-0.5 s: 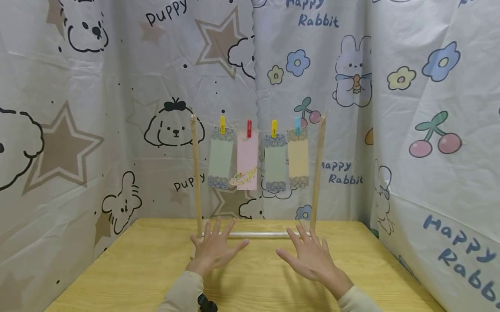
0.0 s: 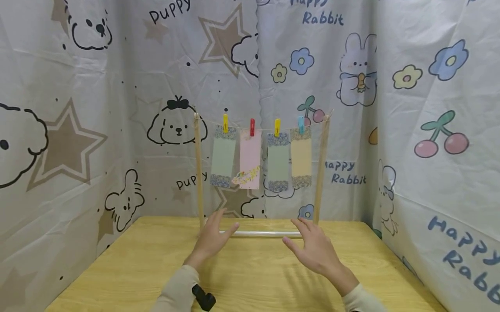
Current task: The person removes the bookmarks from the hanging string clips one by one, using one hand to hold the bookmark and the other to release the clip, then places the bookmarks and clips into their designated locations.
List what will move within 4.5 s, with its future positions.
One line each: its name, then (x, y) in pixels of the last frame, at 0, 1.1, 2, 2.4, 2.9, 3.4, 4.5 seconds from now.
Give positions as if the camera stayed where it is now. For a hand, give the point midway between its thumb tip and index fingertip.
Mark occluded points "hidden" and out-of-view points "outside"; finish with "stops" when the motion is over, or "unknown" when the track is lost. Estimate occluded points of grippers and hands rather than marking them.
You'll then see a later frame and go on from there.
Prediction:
left hand: (233, 214) (215, 193) (215, 184) (216, 181) (216, 184) stops
right hand: (286, 226) (267, 160) (234, 125) (230, 122) (222, 121) (225, 126) (237, 116)

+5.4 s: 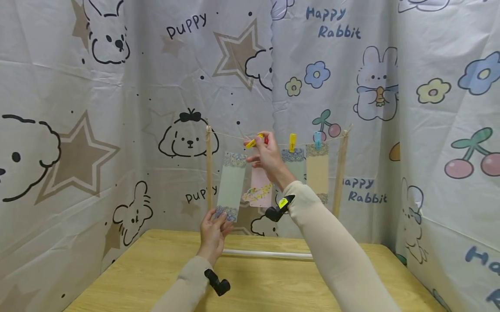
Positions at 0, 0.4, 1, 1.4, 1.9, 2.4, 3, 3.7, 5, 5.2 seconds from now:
light green bookmark with floral ends: (230, 187) (231, 190) (229, 200) (225, 206) (223, 213) (221, 225) (221, 241) (223, 268) (221, 284) (220, 285)
yellow clothespin: (254, 142) (261, 150) (270, 161) (273, 169) (285, 184) (301, 206) (309, 232) (306, 260) (305, 265) (303, 268)
left hand: (223, 208) (222, 212) (221, 222) (218, 228) (214, 236) (211, 247) (210, 263) (211, 285) (213, 297) (213, 298)
right hand: (256, 137) (263, 144) (271, 154) (274, 161) (285, 176) (299, 196) (305, 222) (301, 247) (298, 261) (298, 263)

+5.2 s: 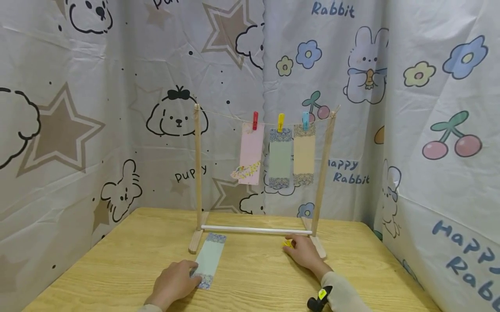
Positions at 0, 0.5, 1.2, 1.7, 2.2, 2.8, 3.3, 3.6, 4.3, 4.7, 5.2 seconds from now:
left hand: (202, 271) (201, 272) (207, 252) (213, 246) (217, 233) (222, 203) (225, 197) (231, 190) (237, 180) (238, 177) (242, 177)
right hand: (283, 240) (283, 241) (285, 228) (283, 218) (282, 204) (283, 178) (278, 162) (275, 154) (264, 128) (264, 117) (257, 117)

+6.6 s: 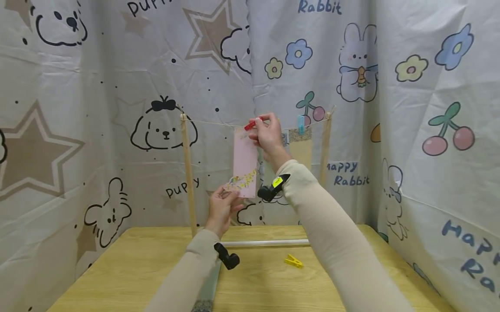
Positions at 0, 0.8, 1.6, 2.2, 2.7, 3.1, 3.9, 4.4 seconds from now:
pink bookmark: (245, 162) (239, 169) (233, 179) (232, 186) (228, 196) (225, 203) (217, 223) (213, 236)
red clothespin: (253, 124) (258, 122) (258, 141) (264, 150) (262, 161) (264, 167) (280, 186) (288, 205)
left hand: (238, 186) (232, 192) (225, 202) (222, 210) (219, 219) (215, 226) (206, 247) (200, 260)
right hand: (257, 120) (263, 118) (259, 133) (264, 144) (263, 153) (265, 159) (280, 177) (289, 194)

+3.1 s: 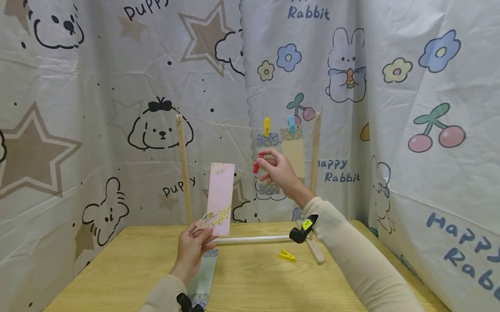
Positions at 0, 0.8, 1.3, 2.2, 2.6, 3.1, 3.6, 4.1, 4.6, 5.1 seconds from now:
pink bookmark: (220, 199) (213, 219) (208, 231) (207, 245) (211, 258) (207, 269) (202, 276) (203, 278) (203, 279) (208, 281)
red clothespin: (257, 165) (272, 183) (280, 200) (297, 230) (301, 236) (301, 238) (301, 243) (301, 246) (300, 247) (300, 252)
left hand: (211, 222) (202, 242) (196, 254) (193, 262) (194, 269) (193, 278) (191, 286) (191, 289) (191, 291) (193, 276)
right hand: (258, 157) (272, 174) (281, 190) (295, 217) (297, 222) (295, 232) (292, 240) (292, 242) (292, 244) (298, 231)

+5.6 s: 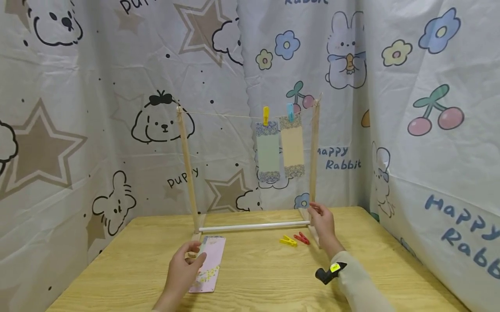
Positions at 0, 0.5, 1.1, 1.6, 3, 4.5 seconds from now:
left hand: (206, 246) (216, 234) (225, 224) (234, 212) (256, 181) (259, 176)
right hand: (307, 204) (304, 199) (297, 186) (292, 172) (282, 132) (268, 115)

